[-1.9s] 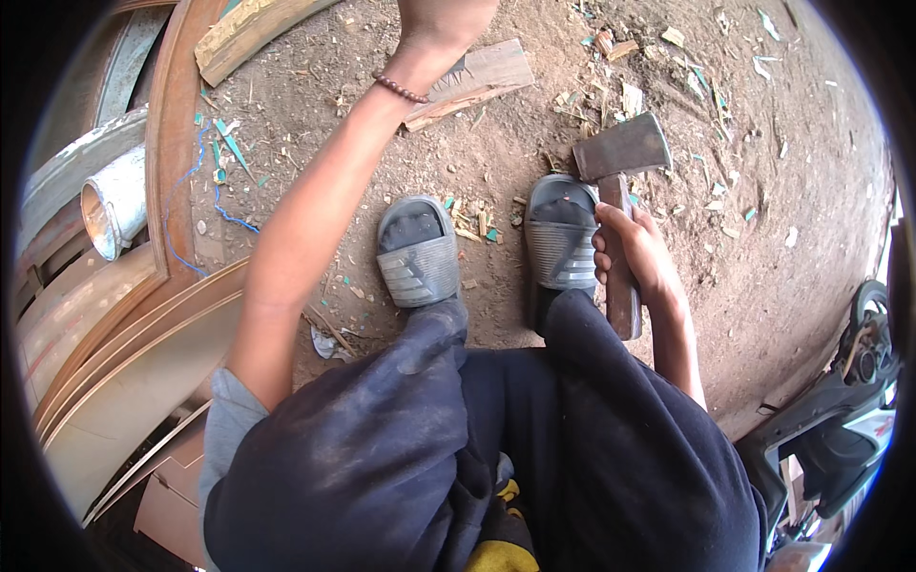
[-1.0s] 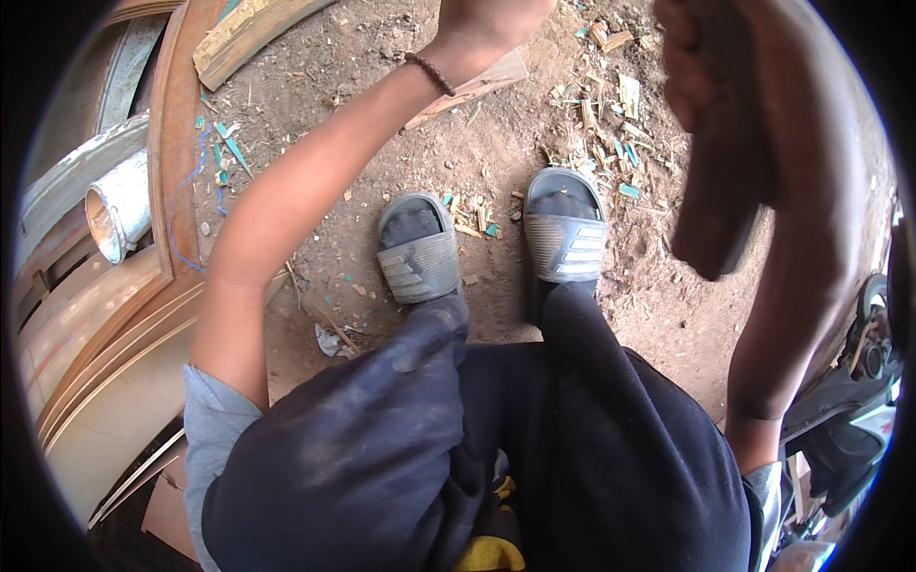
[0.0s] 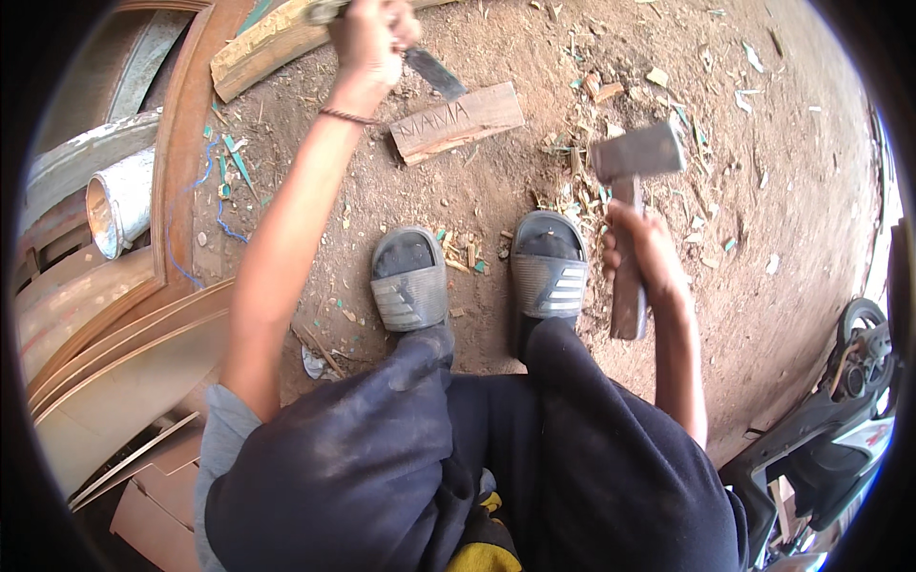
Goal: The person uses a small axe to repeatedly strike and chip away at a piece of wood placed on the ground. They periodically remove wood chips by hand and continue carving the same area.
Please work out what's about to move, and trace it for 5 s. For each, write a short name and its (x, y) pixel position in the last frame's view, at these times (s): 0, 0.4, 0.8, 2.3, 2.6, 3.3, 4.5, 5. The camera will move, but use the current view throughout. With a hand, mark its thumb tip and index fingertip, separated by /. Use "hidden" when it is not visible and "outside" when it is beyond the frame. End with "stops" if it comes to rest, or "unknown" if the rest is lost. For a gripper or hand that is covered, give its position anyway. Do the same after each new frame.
small axe with wooden handle: (628, 212) (627, 232) (626, 234) hidden (623, 236) (623, 233) hidden hidden
chisel with frayed wooden handle: (394, 43) (427, 37) (454, 63) (457, 50) (463, 20) (463, 19) (497, 29) (493, 31)
left hand: outside/(363, 10) outside outside outside outside outside (528, 21)/(518, 3) (525, 27)/(512, 10)
right hand: (611, 208)/(611, 219) (611, 230)/(611, 242) (611, 229)/(609, 246) unknown

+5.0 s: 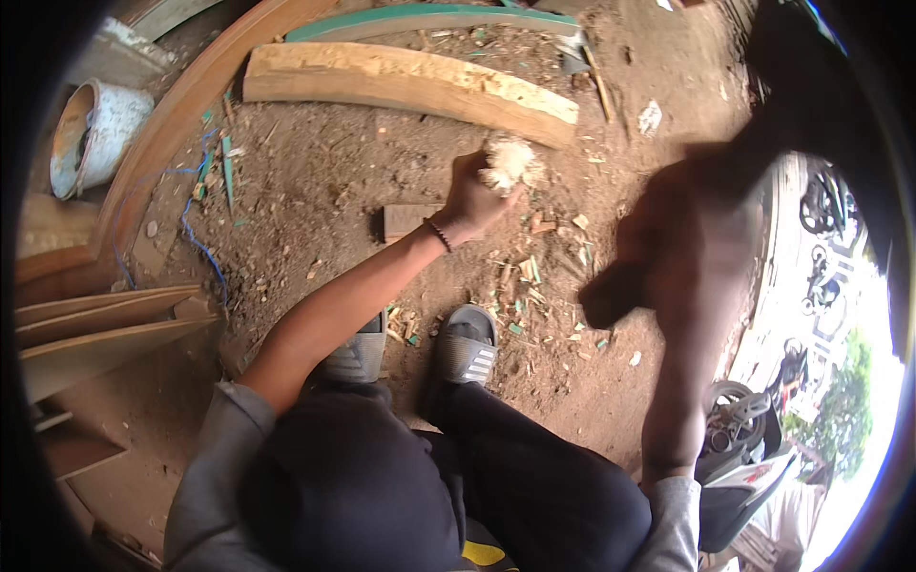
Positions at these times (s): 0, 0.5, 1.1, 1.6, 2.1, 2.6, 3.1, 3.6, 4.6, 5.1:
small axe with wooden handle: (737, 164) (565, 281) (482, 268) (472, 270) (527, 301) (521, 336) (521, 329) (605, 292) (601, 324) (728, 364)
chisel with frayed wooden handle: (501, 172) (472, 148) (470, 151) (440, 109) (496, 273) (503, 247) (501, 235) (510, 236) stops
left hand: (523, 178)/(522, 163) (505, 131)/(498, 134) (504, 121)/(493, 127) (461, 72)/(457, 83) (538, 304)/(531, 284) (534, 269)/(538, 249) (538, 253)/(537, 230) (553, 259)/(543, 234) (552, 256)/(545, 225) (552, 244)/(542, 230)
right hand: (543, 238)/(557, 260) (548, 297)/(552, 319) (477, 287)/(479, 303) (463, 286)/(468, 305) (510, 315)/(501, 317) (506, 331)/(504, 343) (507, 330)/(507, 342) (582, 299)/(585, 318) (580, 331)/(571, 343) (664, 340)/(658, 329)

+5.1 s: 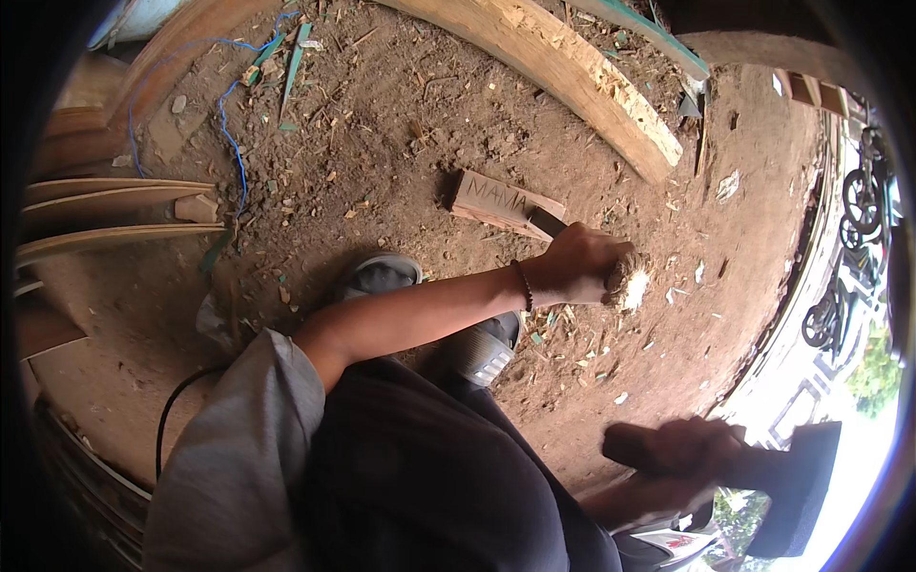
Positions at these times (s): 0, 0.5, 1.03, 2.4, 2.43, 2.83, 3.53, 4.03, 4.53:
small axe with wooden handle: (744, 466) (769, 476) (776, 499) (551, 343) stops
chisel with frayed wooden handle: (587, 253) (590, 242) (588, 242) (386, 307) (385, 314) (349, 328) (359, 333) (352, 332) (354, 325)
small wood block carved with letters: (507, 206) (507, 206) (507, 206) (507, 206) (507, 206) (509, 203) (616, 126) (679, 69) (670, 65)
left hand: (619, 279)/(618, 263) (627, 267)/(621, 253) (623, 267)/(616, 256) (394, 330)/(382, 301) (391, 335)/(377, 308) (360, 345)/(344, 327) (360, 349)/(349, 331) (353, 352)/(339, 335) (359, 345)/(342, 327)
right hand: (706, 427)/(701, 413) (693, 408)/(696, 396) (710, 396)/(694, 402) (549, 264)/(590, 224) (541, 258)/(580, 214) (535, 232)/(548, 185) (610, 176)/(652, 137) (685, 97)/(709, 74) (680, 84)/(700, 71)

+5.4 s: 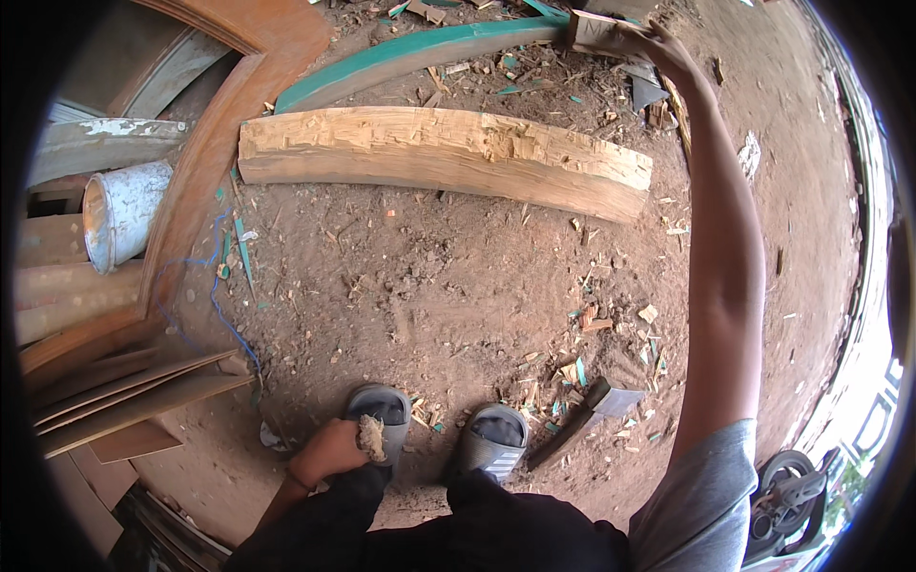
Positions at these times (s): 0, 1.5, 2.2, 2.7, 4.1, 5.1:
small axe with wooden handle: (582, 419) (582, 419) (582, 419) (600, 413) (653, 411) (622, 309)
chisel with frayed wooden handle: (369, 438) (385, 437) (409, 433) (325, 304) (329, 298) (319, 190)
long curved chipped wooden beam: (448, 152) (439, 148) (423, 233) (438, 248) stops
left hand: (371, 453)/(363, 439) (378, 451)/(374, 437) (390, 446)/(389, 434) (354, 324)/(349, 304) (359, 291)/(356, 238) (352, 202)/(347, 162)
right hand: (629, 32)/(642, 21) (406, 189)/(410, 102) (463, 291)/(473, 231) (565, 429)/(594, 426) (636, 417)/(644, 415) (605, 331)/(602, 330)

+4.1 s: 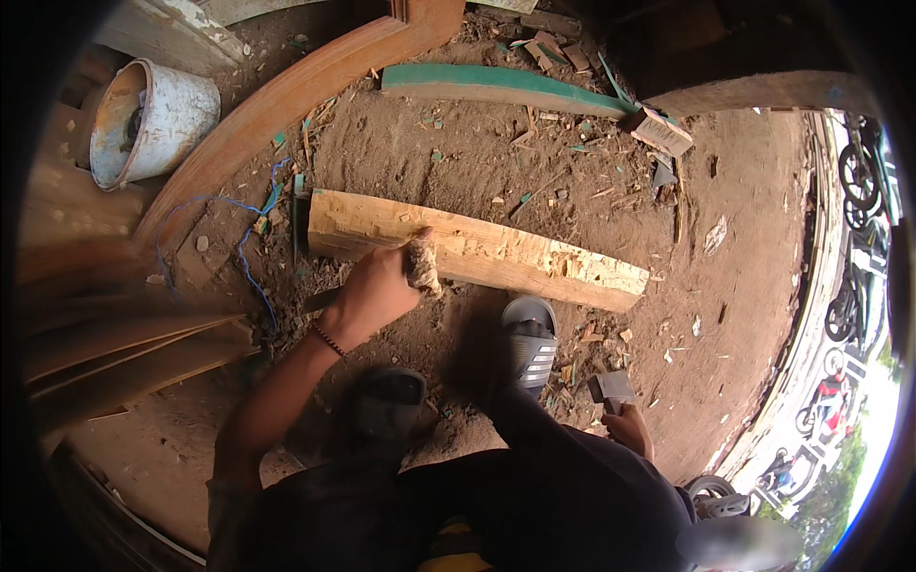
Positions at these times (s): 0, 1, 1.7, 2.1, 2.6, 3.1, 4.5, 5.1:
small axe with wooden handle: (618, 412) (619, 328) (606, 345) (609, 344) (611, 342) (619, 280) (696, 246) (653, 233)
chisel with frayed wooden handle: (384, 279) (406, 177) (450, 118) stops
small rectangular wood offcut: (577, 57) (577, 57) (585, 68) (589, 75) (612, 133) (629, 193) stops
left hand: (418, 278)/(427, 230) (443, 198)/(440, 159) (556, 63)/(563, 54) (584, 93)/(568, 77) (589, 180)/(547, 170) (400, 278)/(377, 265) (427, 350)/(412, 347) (429, 356)/(414, 352)
right hand: (603, 417)/(607, 416) (607, 342)/(602, 341) (593, 357)/(587, 359) (606, 363)/(591, 358) (591, 367)/(590, 365) (598, 305)/(597, 308) (668, 266)/(668, 280) (635, 259)/(641, 268)

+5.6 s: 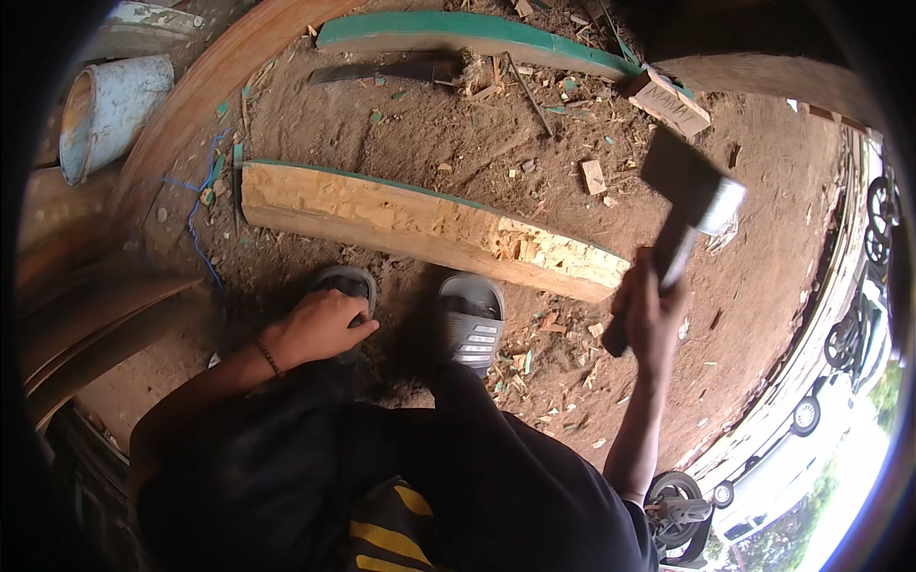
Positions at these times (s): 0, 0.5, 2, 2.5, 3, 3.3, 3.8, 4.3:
small axe with wooden handle: (674, 246) (624, 236) (560, 202) (574, 206) (869, 286) (603, 186) (677, 137) (620, 227)
chisel with frayed wooden handle: (401, 70) (401, 70) (351, 130) (437, 113) (502, 129) (492, 120) (492, 119) (365, 141)
left hand: (373, 326)/(359, 321) (381, 305)/(368, 301) (408, 110)/(390, 129) (511, 131)/(486, 123) (526, 164)/(525, 149) (539, 136)/(513, 150) (534, 153)/(522, 125) (397, 79)/(380, 106)
right hand: (638, 250)/(634, 270) (600, 250)/(607, 264) (551, 211)/(540, 214) (556, 179)/(551, 186) (830, 228)/(811, 233) (590, 219)/(599, 215) (627, 104)/(612, 126) (588, 237)/(594, 251)

